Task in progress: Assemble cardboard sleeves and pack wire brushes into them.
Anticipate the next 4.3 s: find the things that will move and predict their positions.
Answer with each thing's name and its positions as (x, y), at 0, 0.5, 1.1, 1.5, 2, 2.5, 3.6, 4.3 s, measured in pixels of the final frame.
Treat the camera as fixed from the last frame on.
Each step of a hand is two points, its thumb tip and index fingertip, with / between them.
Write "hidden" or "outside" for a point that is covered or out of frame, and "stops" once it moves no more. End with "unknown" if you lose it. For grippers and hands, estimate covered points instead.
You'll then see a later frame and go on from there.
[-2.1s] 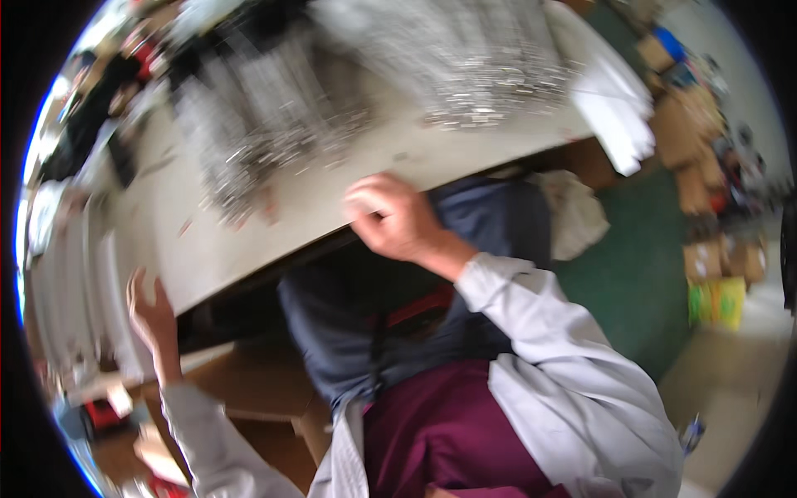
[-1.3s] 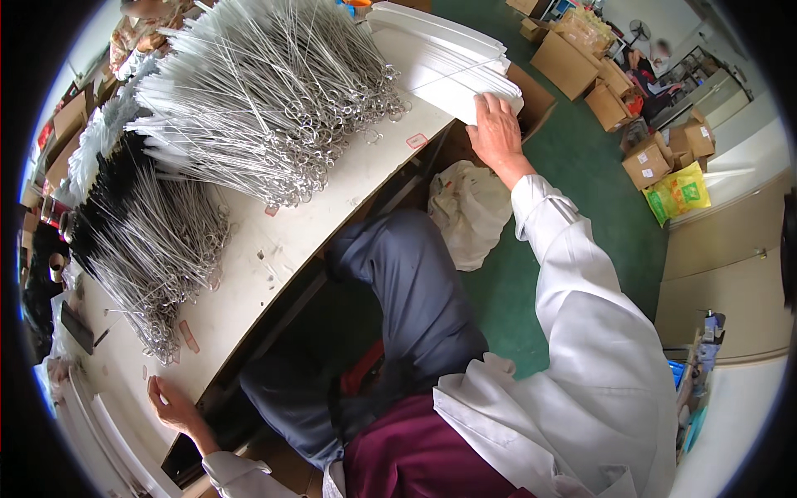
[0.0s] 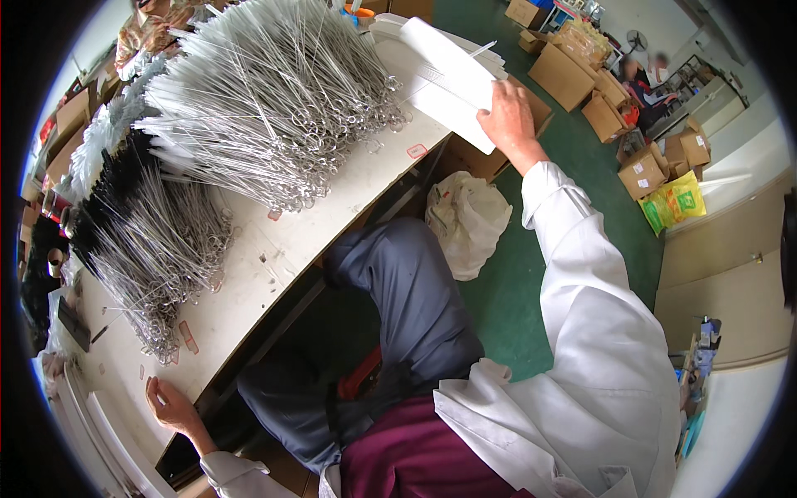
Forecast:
white cardboard sleeve: (453, 62) (534, 25) (226, 354) (236, 370) (236, 377) (237, 385) (251, 380) (246, 358)
left hand: (158, 384)/(151, 378) (157, 385)/(150, 380) (284, 354)/(241, 309) (271, 354)/(240, 315) (270, 356)/(241, 324) (278, 364)/(247, 329) (290, 358)/(265, 324) (264, 368)/(231, 336)
right hand: (486, 108)/(495, 84) (520, 51)/(532, 53) (313, 324)/(269, 299) (299, 319)/(260, 290) (293, 334)/(284, 301) (287, 330)/(288, 320) (303, 344)/(269, 317) (285, 327)/(257, 306)

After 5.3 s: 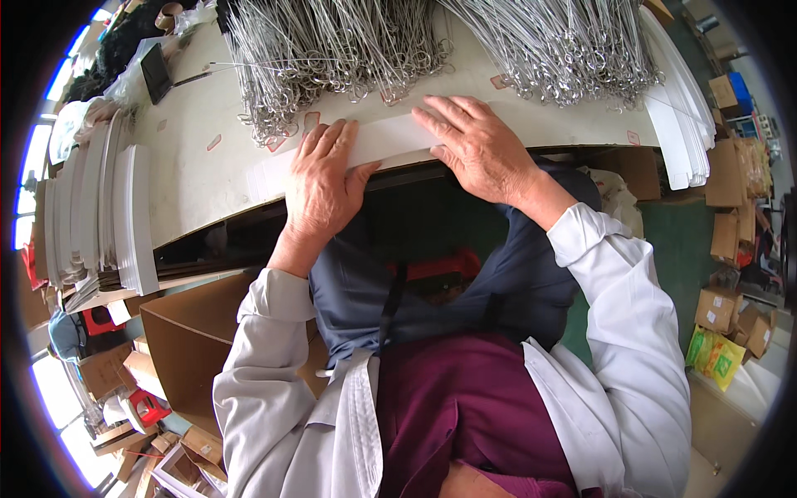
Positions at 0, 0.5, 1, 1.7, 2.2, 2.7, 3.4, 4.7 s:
white cardboard sleeve: (374, 142) (368, 143) (376, 218) (390, 260) (398, 264) (404, 265) (400, 274) (400, 274)
left hand: (373, 164)/(351, 122) (316, 191)/(289, 145) (326, 248)/(310, 203) (393, 259)/(373, 211) (415, 260)/(402, 209) (424, 264)/(408, 235) (428, 266)/(393, 227) (422, 272)/(394, 238)
right hand: (433, 155)/(419, 112) (444, 163)/(449, 104) (469, 169)/(451, 142) (428, 224)/(430, 194) (419, 243)/(418, 241) (423, 243)/(418, 223) (410, 247)/(412, 242) (408, 266)/(408, 237)

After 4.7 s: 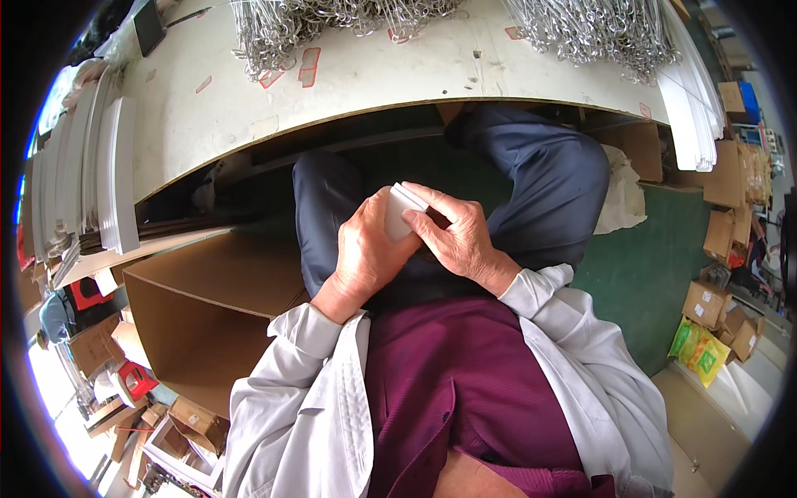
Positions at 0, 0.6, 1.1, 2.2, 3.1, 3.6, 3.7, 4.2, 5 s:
white cardboard sleeve: (400, 217) (394, 216) (292, 197) (195, 124) stops
bunch of black-bristled wire brushes: hidden hidden hidden hidden outside outside outside outside (507, 20)
left hand: (419, 225)/(390, 187) (413, 225)/(392, 193) (320, 211)/(284, 180) (318, 20)/(310, 29) outside/(315, 10) (178, 40)/(203, 39) (161, 63)/(188, 60) (313, 112)/(338, 116) (363, 109)/(387, 115)
right hand: (405, 215)/(406, 185) (405, 222)/(401, 193) (435, 122)/(438, 102) (363, 5)/outside outside outside outside outside/(305, 22) (480, 16)/(457, 23)

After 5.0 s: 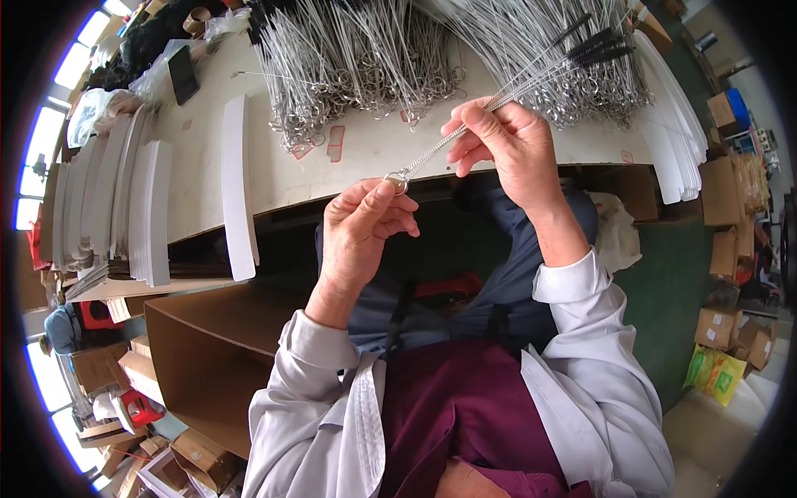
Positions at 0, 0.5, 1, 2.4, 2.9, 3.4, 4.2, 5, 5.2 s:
bunch of black-bristled wire brushes: (496, 105) (506, 110) (523, 110) (616, 113) (583, 35) (594, 26) (424, 162) (424, 186) (426, 191)
bunch of white-bristled wire brushes: hidden hidden hidden hidden outside outside (421, 157) (418, 177) (420, 187)
left hand: (384, 184)/(403, 189) (417, 194)/(429, 197) (458, 212)/(467, 212) (546, 40)/(537, 43) outside unknown
right hand: (474, 106)/(457, 110) (495, 113)/(485, 120) (534, 106)/(505, 112) (615, 105)/(595, 113) (584, 9)/(569, 11) (587, 10)/(569, 11) (438, 162)/(415, 187) (434, 202)/(421, 217) (434, 204)/(423, 222)

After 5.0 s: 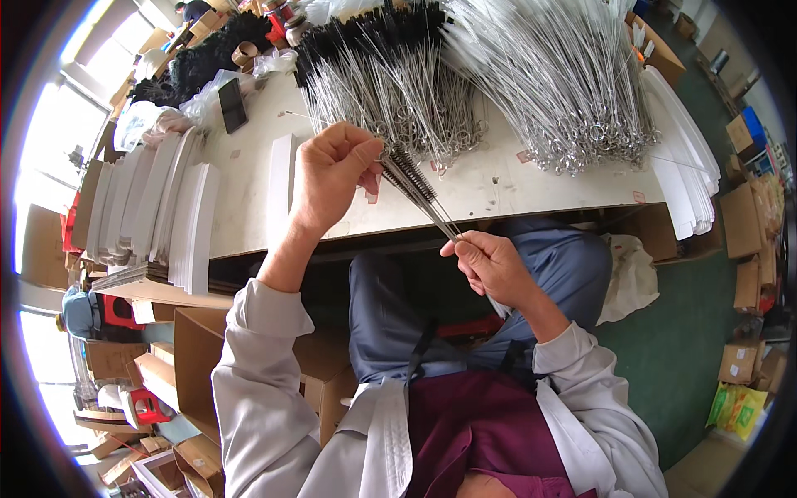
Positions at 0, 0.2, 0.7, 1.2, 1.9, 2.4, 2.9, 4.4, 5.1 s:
white cardboard sleeve: (280, 205) (280, 205) (281, 213) (253, 220) (249, 230) (310, 227) (310, 241) (406, 304) (416, 300)
bunch of black-bristled wire brushes: (448, 229) (450, 234) (444, 238) (414, 277) (398, 292) (409, 274) (407, 262) hidden hidden
bunch of white-bristled wire brushes: (442, 222) (445, 231) (442, 240) (417, 279) (406, 297) (413, 275) (421, 267) (453, 276) (437, 276)
left hand: (377, 144)/(377, 151) (382, 188)/(388, 179) (300, 233)/(266, 235) (272, 227)/(279, 218) (264, 220)/(273, 202) (344, 231)/(355, 226) (328, 228)/(345, 227) (420, 311)/(408, 278) (429, 316)/(409, 283)
right hand: (457, 244)/(445, 257) (456, 245)/(447, 262) (453, 249)/(449, 266) (431, 287)/(430, 298) (420, 303)/(419, 320) (408, 281)/(416, 295) (425, 277)/(436, 267) (455, 259)/(454, 258) (443, 297)/(444, 262)

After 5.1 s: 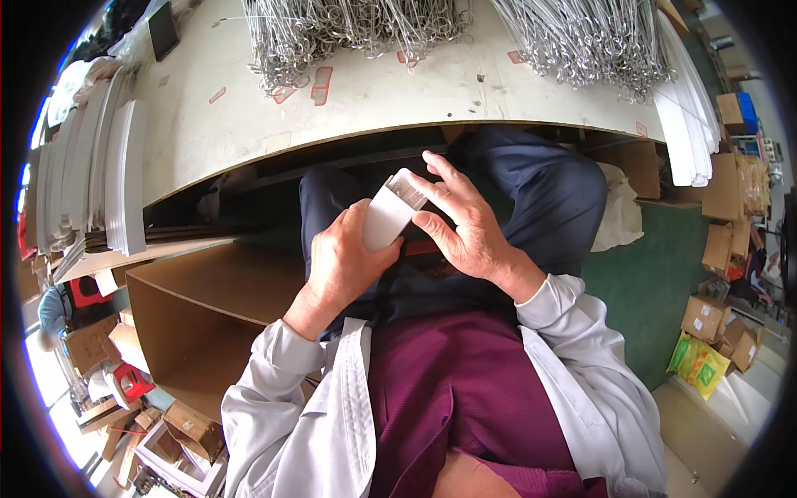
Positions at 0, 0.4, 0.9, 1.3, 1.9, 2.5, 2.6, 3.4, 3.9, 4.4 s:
white cardboard sleeve: (380, 224) (391, 230) (407, 233) (401, 234) (403, 233) (408, 234) (409, 234) (394, 232) (216, 225) (134, 157)
left hand: (395, 241)/(370, 202) (410, 247)/(388, 198) (422, 247)/(412, 202) (418, 247)/(396, 198) (423, 241)/(396, 204) (417, 244)/(398, 207) (419, 244)/(398, 207) (410, 242)/(386, 205) (218, 223)/(209, 216) (147, 163)/(135, 156)
right hand: (414, 219)/(415, 176) (422, 215)/(404, 202) (424, 212)/(421, 198) (419, 217)/(415, 215) (410, 212)/(414, 215) (416, 205)/(423, 218) (414, 208)/(421, 221) (400, 229)/(396, 201) (439, 102)/(438, 92) (442, 98)/(442, 94)

